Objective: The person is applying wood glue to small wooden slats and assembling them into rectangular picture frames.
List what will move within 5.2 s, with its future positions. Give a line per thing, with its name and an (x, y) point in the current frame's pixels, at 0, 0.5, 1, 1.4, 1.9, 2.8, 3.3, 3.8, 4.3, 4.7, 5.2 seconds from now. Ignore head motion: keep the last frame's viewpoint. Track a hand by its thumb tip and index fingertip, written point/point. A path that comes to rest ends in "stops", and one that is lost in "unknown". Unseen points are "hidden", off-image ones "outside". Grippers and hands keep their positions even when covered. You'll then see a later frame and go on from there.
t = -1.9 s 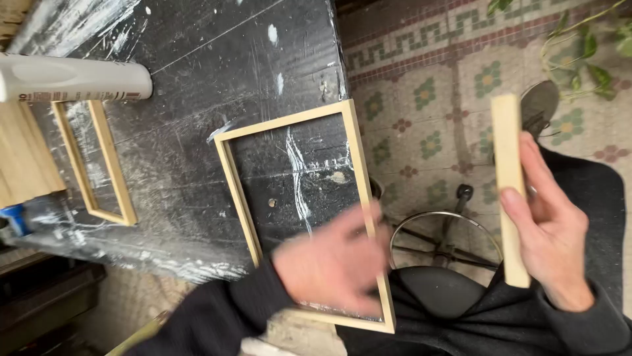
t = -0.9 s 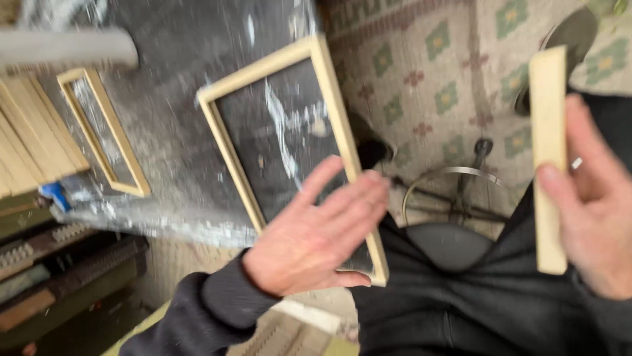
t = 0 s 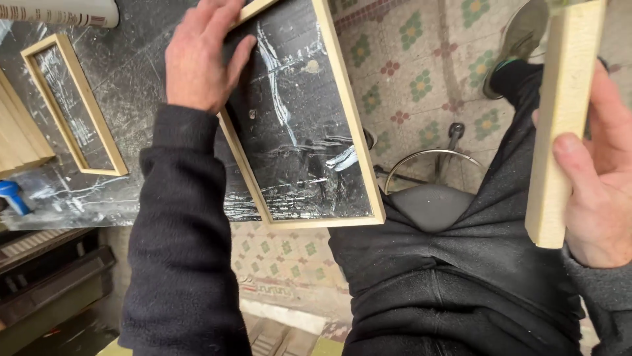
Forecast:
rectangular light wooden picture frame: (286, 114) (298, 160) (285, 153) (267, 166) (259, 162) (273, 159) (284, 158) (268, 157) (270, 157) (266, 165) (273, 159)
long wooden sanding block: (563, 124) (478, 191) (401, 180) (398, 178) (388, 184) (370, 229) (379, 127) (381, 188) (381, 116) (369, 153) (340, 55)
left hand: (246, 45)/(232, 2) (212, 177)/(206, 174) (213, 178)/(209, 175) (367, 243)/(355, 211) (365, 215)/(355, 179) (383, 219)/(356, 174) (375, 210)/(366, 171) (371, 226)/(357, 184) (369, 224)/(358, 181) (371, 225)/(359, 175) (376, 221)/(358, 172)
right hand: (557, 139)/(587, 75) (497, 199)/(498, 123) (407, 191)/(412, 120) (405, 192)/(412, 125) (382, 195)/(402, 148) (366, 221)/(385, 168) (370, 139)/(393, 84) (373, 196)/(397, 144) (378, 127)/(390, 69) (365, 157)/(374, 99) (339, 63)/outside

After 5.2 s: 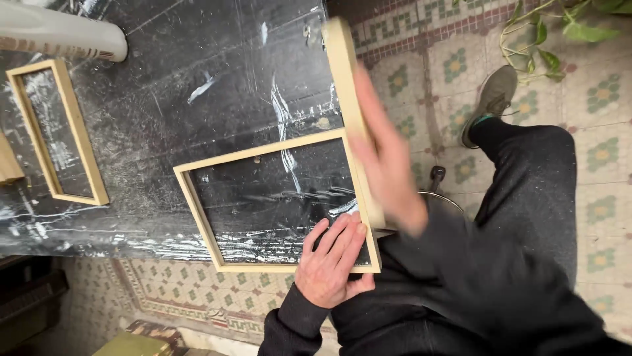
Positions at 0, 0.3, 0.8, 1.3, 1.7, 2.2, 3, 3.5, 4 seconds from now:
rectangular light wooden picture frame: (281, 206) (279, 201) (283, 192) (288, 196) (283, 196) (277, 197) (284, 187) (281, 188) (283, 196)
long wooden sanding block: (354, 124) (383, 242) (361, 140) (346, 75) (361, 150) (369, 126) (387, 171) (382, 120) (382, 155)
left hand: (374, 268)/(359, 222) (380, 267)/(359, 220) (379, 270)/(358, 221) (380, 262)/(359, 215) (378, 265)/(355, 213) (366, 259)/(357, 207) (361, 258)/(355, 210) stops
right hand: (353, 131)/(363, 77) (386, 255)/(389, 209) (360, 151)/(368, 99) (351, 108)/(360, 49) (359, 161)/(369, 99) (365, 125)/(381, 74) (375, 189)/(404, 142) (373, 131)/(401, 75) (372, 167)/(392, 119)

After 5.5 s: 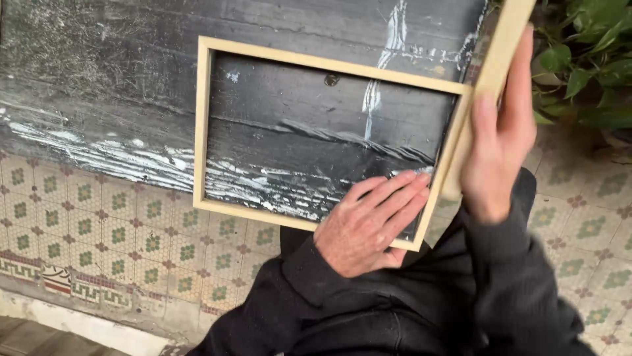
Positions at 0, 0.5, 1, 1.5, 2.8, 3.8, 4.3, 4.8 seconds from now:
rectangular light wooden picture frame: (324, 140) (316, 137) (318, 127) (319, 117) (400, 139) (362, 113) (342, 104) (344, 106)
long wooden sanding block: (489, 94) (456, 138) (418, 236) (538, 165) (545, 217) (457, 165) (435, 140) (451, 99)
left hand: (399, 242)/(424, 186) (395, 239)/(414, 181) (397, 236)/(413, 171) (394, 232)/(416, 165) (445, 113)/(480, 23) (386, 226)/(416, 192) (382, 214)/(410, 182) (385, 211)/(417, 179)
right hand: (472, 113)/(516, 62) (442, 158)/(477, 112) (412, 227)/(443, 184) (553, 159)/(535, 138) (541, 221)/(567, 184) (453, 178)/(487, 131) (434, 143)/(453, 96) (444, 122)/(470, 75)

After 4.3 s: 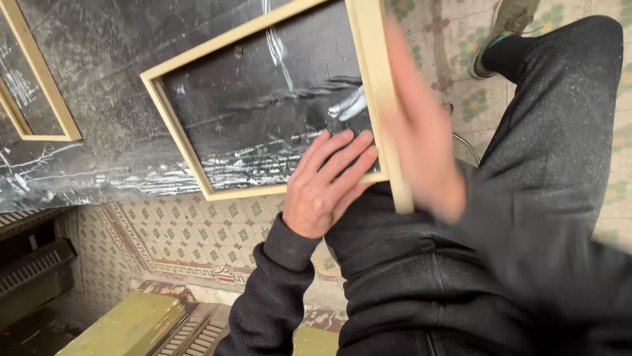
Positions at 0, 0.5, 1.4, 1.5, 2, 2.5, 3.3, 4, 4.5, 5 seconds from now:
rectangular light wooden picture frame: (272, 107) (268, 109) (258, 115) (261, 117) (264, 116) (255, 124) (251, 125) (266, 98) (291, 96) (294, 99)
long wooden sanding block: (383, 99) (381, 51) (392, 102) (405, 195) (408, 157) (396, 84) (390, 69) (541, 121) (554, 133) (553, 158)
left hand: (365, 187)/(374, 150) (367, 184)/(377, 145) (369, 182)/(377, 143) (368, 184)/(378, 145) (373, 180)/(380, 142) (371, 183)/(378, 149) (370, 181)/(375, 150) (366, 166)/(393, 135) (377, 186)/(374, 170) (381, 184)/(381, 166)
right hand: (383, 103)/(385, 47) (383, 77)/(392, 16) (396, 120)/(404, 60) (402, 185)/(412, 127) (405, 152)/(418, 99) (394, 90)/(403, 36) (387, 69)/(407, 9) (539, 152)/(569, 99) (560, 154)/(558, 106) (565, 173)/(549, 138)

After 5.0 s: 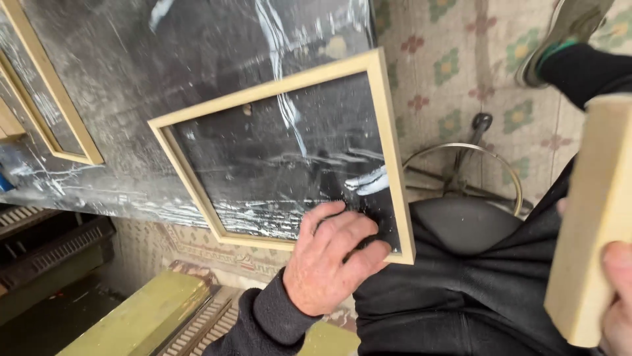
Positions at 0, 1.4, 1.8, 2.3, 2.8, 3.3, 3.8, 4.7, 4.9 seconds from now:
rectangular light wooden picture frame: (288, 161) (279, 170) (280, 174) (284, 179) (292, 188) (288, 183) (339, 148) (311, 128) (302, 125)
long wooden sanding block: (597, 220) (424, 171) (425, 192) (416, 174) (409, 110) (579, 183) (499, 216) (451, 169) (458, 153)
left hand: (385, 253)/(383, 240) (387, 253)/(389, 183) (388, 255)/(390, 185) (389, 259)/(391, 195) (390, 272)/(398, 207) (259, 123)/(249, 100) (259, 159)/(250, 150) (421, 255)/(407, 192) (410, 242)/(401, 176)
right hand: (610, 245)/(594, 191) (434, 173)/(437, 109) (432, 187)/(439, 121) (411, 169)/(427, 102) (406, 121)/(420, 46) (609, 186)/outside (530, 224)/(513, 139) (471, 187)/(463, 107) (467, 184)/(482, 106)

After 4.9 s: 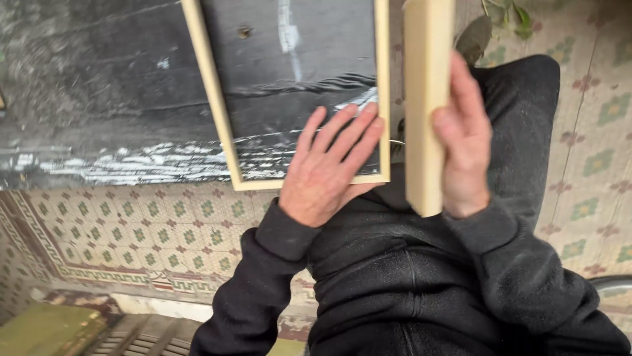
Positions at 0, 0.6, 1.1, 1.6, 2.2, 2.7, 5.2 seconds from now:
rectangular light wooden picture frame: (294, 67) (299, 63) (296, 54) (291, 56) (303, 74) (301, 85) outside
long wooden sanding block: (428, 99) (398, 108) (408, 157) (405, 205) (408, 136) outside hidden
left hand: (379, 189)/(382, 119) (379, 181)/(380, 115) (378, 177)/(377, 109) (378, 184)/(379, 119) (378, 210)/(381, 144) (371, 210)/(375, 180) outside
right hand: (436, 119)/(445, 65) (396, 116)/(412, 65) (399, 140)/(415, 80) (402, 184)/(417, 130) (408, 133)/(426, 76) outside outside

